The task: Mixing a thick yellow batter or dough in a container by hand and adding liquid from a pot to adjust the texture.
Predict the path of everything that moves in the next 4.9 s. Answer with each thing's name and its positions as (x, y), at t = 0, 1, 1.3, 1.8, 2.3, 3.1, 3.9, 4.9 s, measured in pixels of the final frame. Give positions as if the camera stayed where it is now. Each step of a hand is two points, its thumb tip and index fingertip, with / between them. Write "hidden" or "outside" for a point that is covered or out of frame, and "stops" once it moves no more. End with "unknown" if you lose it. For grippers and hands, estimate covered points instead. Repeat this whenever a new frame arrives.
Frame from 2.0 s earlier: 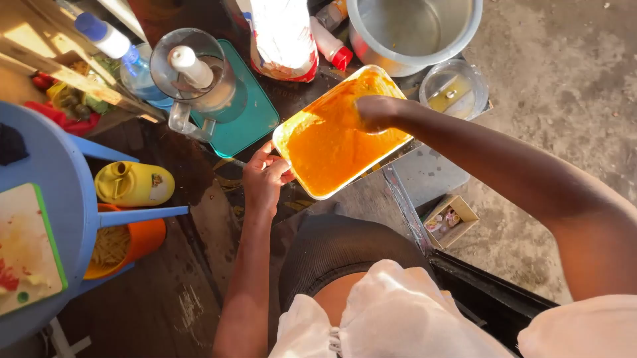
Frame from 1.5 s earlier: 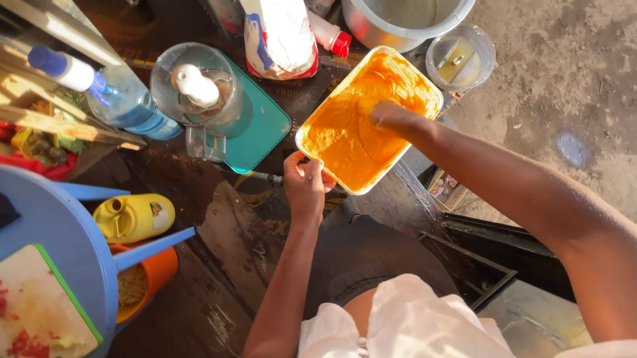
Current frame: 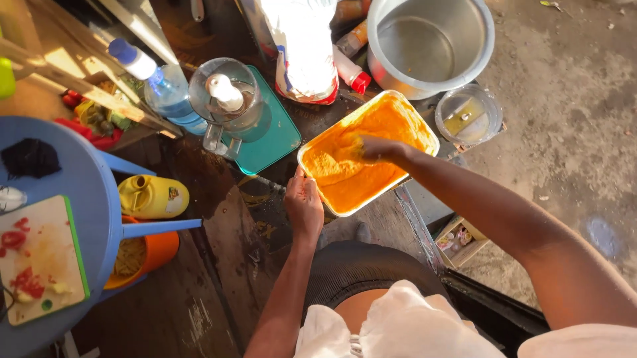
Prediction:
left hand: (309, 178)/(302, 165) (306, 166)/(301, 152) (302, 165)/(299, 152) (308, 164)/(307, 152) (309, 167)/(306, 155) (308, 167)/(304, 154) (309, 168)/(306, 154) (307, 172)/(296, 157)
right hand: (350, 156)/(342, 158) (362, 157)/(360, 172) (368, 163)/(370, 161) (343, 181)/(345, 174) (404, 153)/(397, 146) (372, 172)/(374, 162) (373, 171)/(360, 154) (334, 160)/(336, 155)

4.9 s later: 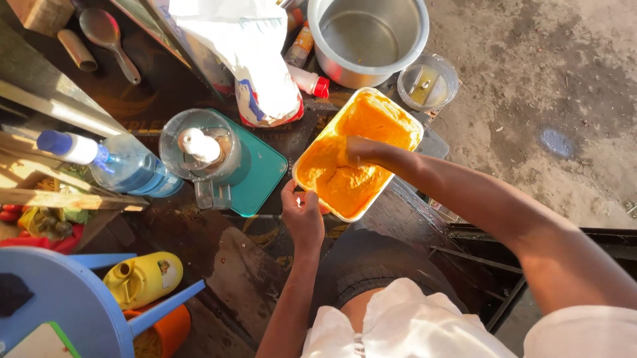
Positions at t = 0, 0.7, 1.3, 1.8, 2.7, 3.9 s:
right hand: (325, 170)/(323, 165) (326, 173)/(323, 176) (360, 150)/(362, 149) (379, 138)/(384, 134) (373, 130)/(365, 128) (358, 118)/(344, 125)

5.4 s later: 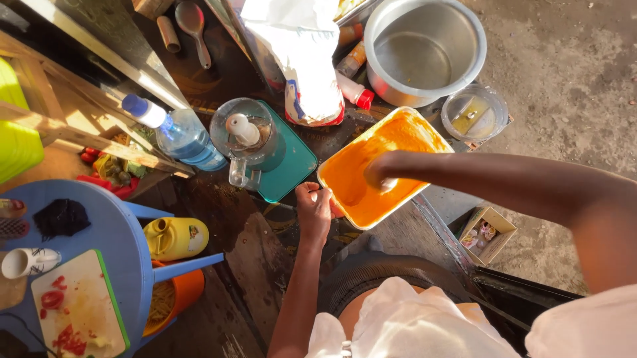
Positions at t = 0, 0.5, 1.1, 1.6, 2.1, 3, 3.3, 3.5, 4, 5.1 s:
right hand: (377, 181)/(379, 179) (366, 185)/(369, 183) (359, 201)/(364, 195) (388, 166)/(394, 161) (362, 188)/(368, 185) (390, 184)/(385, 172) (361, 194)/(364, 190) (365, 178)/(368, 171) (372, 176)/(375, 172) (399, 143)/(403, 139)

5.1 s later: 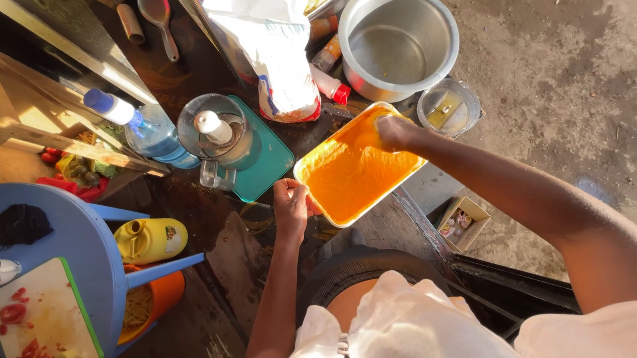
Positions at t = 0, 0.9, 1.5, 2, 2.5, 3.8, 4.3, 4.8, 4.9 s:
right hand: (380, 142)/(384, 138) (356, 152)/(346, 164) (345, 189)/(354, 183) (341, 183)/(340, 188) (364, 176)/(370, 168) (348, 174)/(356, 171) (329, 189)/(329, 184) (341, 182)/(344, 181) (359, 176)/(359, 178)

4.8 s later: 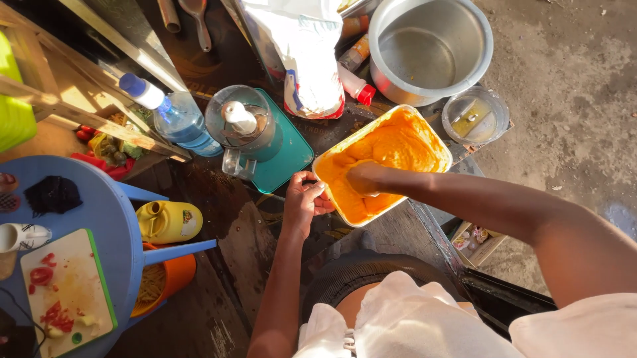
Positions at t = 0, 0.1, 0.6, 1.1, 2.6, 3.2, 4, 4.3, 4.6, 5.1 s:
left hand: (320, 183)/(314, 177) (321, 183)/(314, 176) (321, 181)/(316, 176) (320, 181)/(316, 175) (319, 184)/(314, 178) (305, 179)/(314, 181) (326, 194)/(316, 186) (326, 191)/(317, 184) (328, 191)/(319, 184) (315, 173)/(313, 168)
right hand: (356, 183)/(358, 183) (374, 179)/(375, 181) (352, 192)/(360, 191) (350, 192)/(351, 188) (367, 189)/(360, 186) (356, 207)/(356, 206) (379, 189)/(381, 188) (369, 193)/(371, 188) (366, 176)/(377, 160) (365, 169)/(371, 141)

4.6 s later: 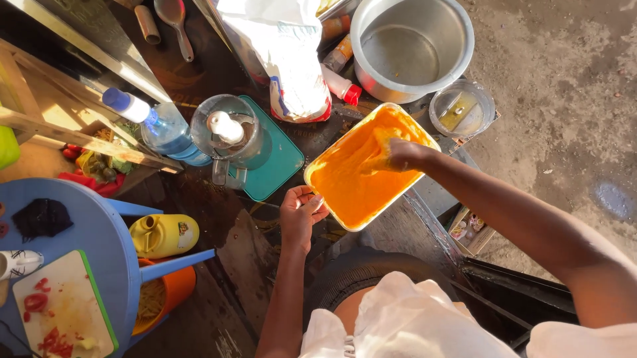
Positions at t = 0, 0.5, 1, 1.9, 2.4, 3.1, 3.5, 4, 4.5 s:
left hand: (319, 194)/(310, 188) (305, 178)/(302, 172) (309, 177)/(306, 169) (306, 168)/(304, 165) stops
right hand: (357, 176)/(368, 159) (355, 169)/(360, 140) (339, 178)/(333, 174) (392, 164)/(391, 165) (367, 203)/(363, 193) (373, 164)/(379, 159) (364, 169)/(363, 163) (361, 182)/(362, 172) (363, 183)/(370, 173)

